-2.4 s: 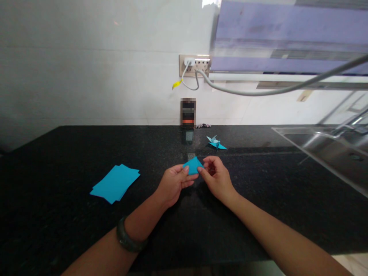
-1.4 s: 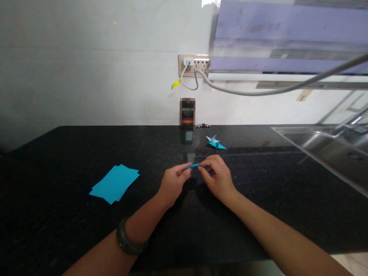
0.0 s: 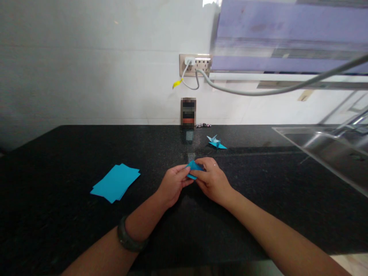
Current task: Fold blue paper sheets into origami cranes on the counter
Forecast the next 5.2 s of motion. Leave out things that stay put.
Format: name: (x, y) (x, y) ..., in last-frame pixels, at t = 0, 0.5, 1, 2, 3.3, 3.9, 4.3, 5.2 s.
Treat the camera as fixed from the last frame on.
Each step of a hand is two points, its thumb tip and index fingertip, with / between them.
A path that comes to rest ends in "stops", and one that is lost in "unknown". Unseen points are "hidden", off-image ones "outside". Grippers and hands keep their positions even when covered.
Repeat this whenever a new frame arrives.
partly folded blue origami paper: (193, 169) (190, 168) (195, 177) (196, 173) (196, 174) (194, 176) (195, 179) (197, 180)
left hand: (192, 168)/(196, 167) (190, 166)/(194, 165) (197, 178)/(200, 173) (192, 166)/(197, 169) (197, 170)/(198, 171) (197, 173)/(196, 174) (197, 174)/(196, 176) (198, 177)/(198, 178)
right hand: (196, 176)/(188, 173) (190, 180)/(188, 181) (200, 167)/(198, 170) (199, 167)/(198, 168) (193, 174)/(195, 170) (197, 168)/(196, 172) (194, 169)/(194, 171) (203, 161)/(198, 170)

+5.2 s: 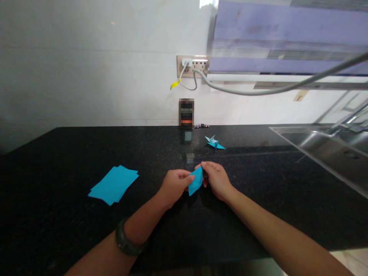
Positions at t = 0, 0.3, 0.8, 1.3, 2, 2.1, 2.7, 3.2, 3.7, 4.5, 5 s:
partly folded blue origami paper: (196, 180) (195, 179) (193, 167) (189, 177) (190, 182) (190, 182) (189, 183) (188, 185) (187, 184) (192, 173) (192, 171)
left hand: (197, 177)/(197, 179) (197, 177)/(196, 176) (193, 172)/(192, 170) (190, 170)/(191, 171) (188, 167)/(189, 170) (187, 167)/(188, 171) (195, 173)/(191, 171) (193, 171)/(190, 174) (185, 162)/(190, 173) (194, 174)/(190, 167) (193, 175)/(189, 167)
right hand: (201, 161)/(197, 170) (192, 172)/(195, 176) (198, 168)/(200, 170) (189, 180)/(191, 183) (192, 175)/(192, 176) (192, 176)/(192, 177) (190, 175)/(194, 177) (189, 177)/(194, 179) (189, 178)/(193, 179) (193, 171)/(199, 175) (192, 172)/(197, 172)

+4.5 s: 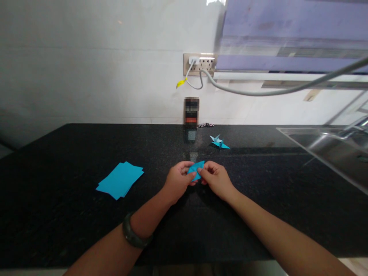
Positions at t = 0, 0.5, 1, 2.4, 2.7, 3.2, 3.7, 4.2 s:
partly folded blue origami paper: (196, 171) (196, 170) (197, 173) (199, 176) (199, 175) (200, 177) (201, 172) (209, 164)
left hand: (198, 173)/(194, 165) (197, 173)/(193, 166) (191, 164)/(197, 167) (199, 172)/(201, 178) (198, 172)/(200, 177) (200, 175)/(201, 180) (199, 174)/(200, 180) (198, 174)/(198, 176)
right hand: (198, 169)/(203, 174) (196, 170)/(201, 170) (199, 168)/(201, 168) (203, 162)/(199, 167) (205, 161)/(200, 167) (201, 164)/(202, 172) (200, 165)/(204, 173) (211, 157)/(217, 167)

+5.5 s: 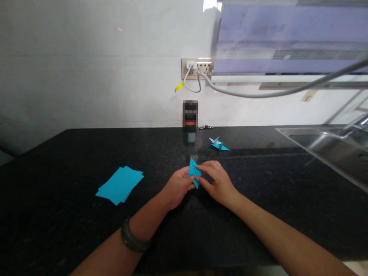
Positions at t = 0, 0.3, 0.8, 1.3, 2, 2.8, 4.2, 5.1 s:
left hand: (200, 177)/(203, 171) (202, 179)/(204, 174) (197, 170)/(202, 174) (195, 168)/(199, 172) (199, 171)/(203, 171) (201, 176)/(202, 171) (190, 165)/(198, 167) (190, 164)/(195, 168)
right hand: (199, 177)/(195, 168) (202, 174)/(197, 165) (203, 170)/(198, 162) (202, 172)/(194, 164) (202, 171)/(202, 170) (199, 178)/(197, 175) (192, 189)/(189, 173) (191, 191)/(188, 186)

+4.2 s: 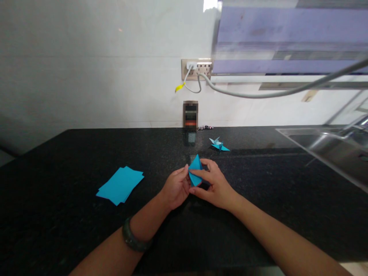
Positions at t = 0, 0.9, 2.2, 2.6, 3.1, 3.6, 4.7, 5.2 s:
partly folded blue origami paper: (195, 170) (192, 173) (199, 179) (195, 173) (192, 178) (191, 180) (190, 183) (189, 184)
left hand: (190, 166)/(198, 168) (190, 164)/(195, 169) (199, 173)/(201, 177) (193, 173)/(190, 166) (193, 171)/(193, 169) (190, 167)/(191, 171) (196, 171)/(193, 170) (196, 172)/(193, 171)
right hand: (192, 190)/(189, 173) (191, 191)/(188, 187) (200, 168)/(202, 172) (199, 172)/(202, 174) (193, 175)/(197, 187) (192, 178)/(198, 190) (191, 179)/(199, 193) (191, 181)/(199, 195)

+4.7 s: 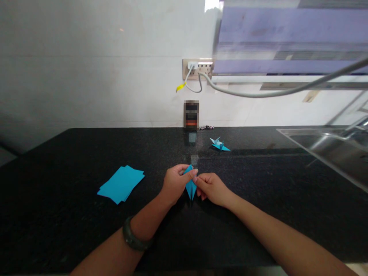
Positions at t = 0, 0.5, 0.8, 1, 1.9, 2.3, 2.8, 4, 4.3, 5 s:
partly folded blue origami paper: (191, 182) (190, 183) (190, 185) (189, 186) (195, 177) (196, 168) (198, 164) (194, 175) stops
right hand: (191, 178)/(199, 192) (191, 180)/(199, 194) (190, 183)/(198, 194) (188, 184)/(197, 195) (198, 172)/(203, 180) (200, 170)/(205, 177) (199, 171)/(201, 179) (198, 172)/(196, 171) (199, 170)/(196, 169) (199, 178)/(200, 183)

